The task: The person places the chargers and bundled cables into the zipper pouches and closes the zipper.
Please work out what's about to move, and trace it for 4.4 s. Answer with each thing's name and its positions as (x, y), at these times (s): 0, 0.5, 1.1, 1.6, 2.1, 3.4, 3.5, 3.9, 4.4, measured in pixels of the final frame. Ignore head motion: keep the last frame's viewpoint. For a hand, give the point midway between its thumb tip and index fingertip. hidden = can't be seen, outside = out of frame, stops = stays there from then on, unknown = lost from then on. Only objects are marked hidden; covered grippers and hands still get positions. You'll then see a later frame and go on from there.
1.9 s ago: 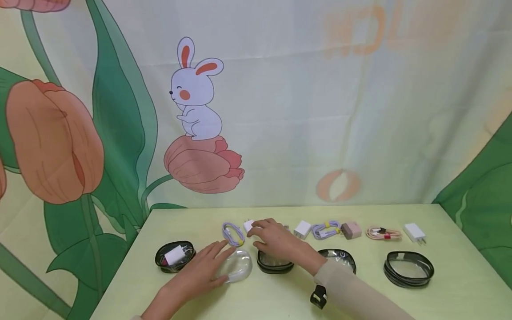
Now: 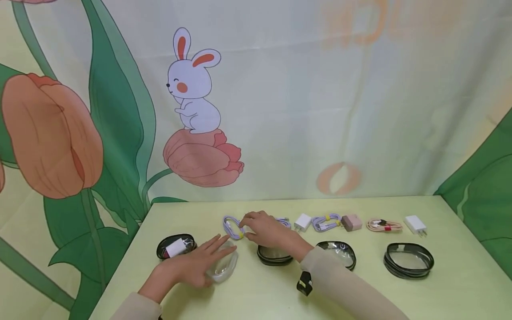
clear zipper pouch with white trim: (223, 263) (224, 260) (225, 259) (224, 258) (224, 257) (226, 252) stops
coiled purple cable with yellow tie: (233, 228) (233, 228) (232, 227) (226, 227) (223, 228) (225, 228) (225, 230) (226, 238) (225, 246)
left hand: (222, 251) (227, 246) (225, 246) (223, 244) (222, 244) (224, 237) stops
right hand: (239, 224) (238, 223) (233, 216) (226, 224) (226, 223) (229, 225) (228, 226) (225, 229) (230, 237)

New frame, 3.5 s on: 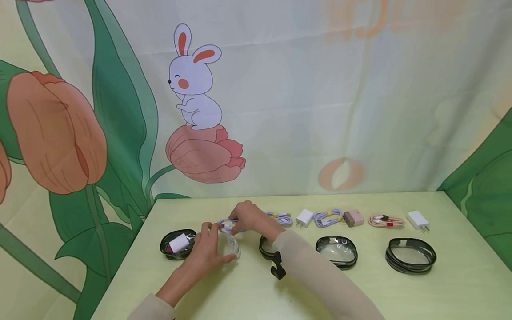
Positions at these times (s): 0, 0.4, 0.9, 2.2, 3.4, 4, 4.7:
coiled purple cable with yellow tie: (227, 226) (228, 233) (228, 242) (227, 246) stops
right hand: (230, 222) (227, 225) (232, 233) (231, 233) (234, 219) (245, 213) (241, 211)

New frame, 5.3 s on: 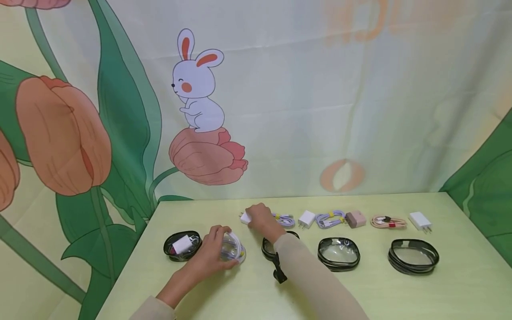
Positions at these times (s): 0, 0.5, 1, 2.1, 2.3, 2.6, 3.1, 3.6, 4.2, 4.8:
white charger: (246, 218) (247, 217) (244, 217) (240, 225) (235, 232) (233, 238) (231, 242) (232, 246) stops
right hand: (245, 215) (243, 214) (239, 213) (236, 221) (232, 227) (232, 235) (232, 236) (237, 222) (238, 225) (240, 230)

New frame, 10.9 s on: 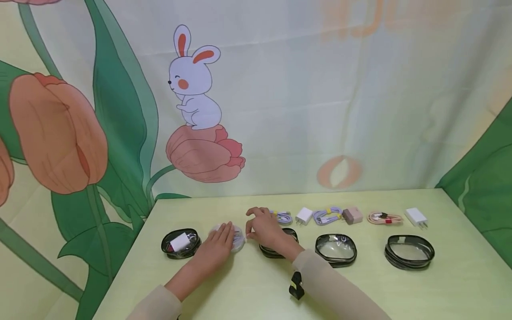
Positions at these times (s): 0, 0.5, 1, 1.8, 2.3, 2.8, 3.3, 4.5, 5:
coiled purple cable with yellow tie: hidden hidden hidden hidden hidden hidden (234, 234) hidden (224, 239)
left hand: (229, 228) (231, 229) (232, 226) (233, 228) (233, 228) (229, 232) (229, 233) (255, 231) (267, 232)
right hand: (243, 228) (239, 232) (239, 232) (238, 234) (238, 233) (249, 226) (270, 219) (291, 215) (295, 214)

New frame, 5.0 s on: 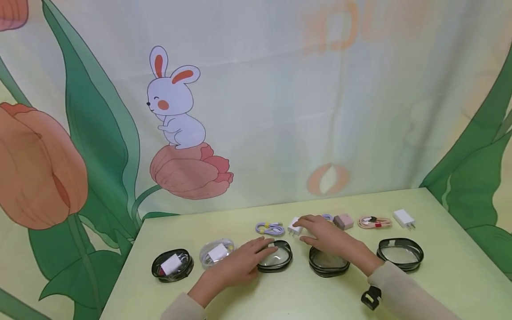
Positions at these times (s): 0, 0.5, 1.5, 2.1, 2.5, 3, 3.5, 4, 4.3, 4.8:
right hand: (287, 224) (282, 224) (276, 222) (267, 218) (261, 218) (265, 224) (263, 222) stops

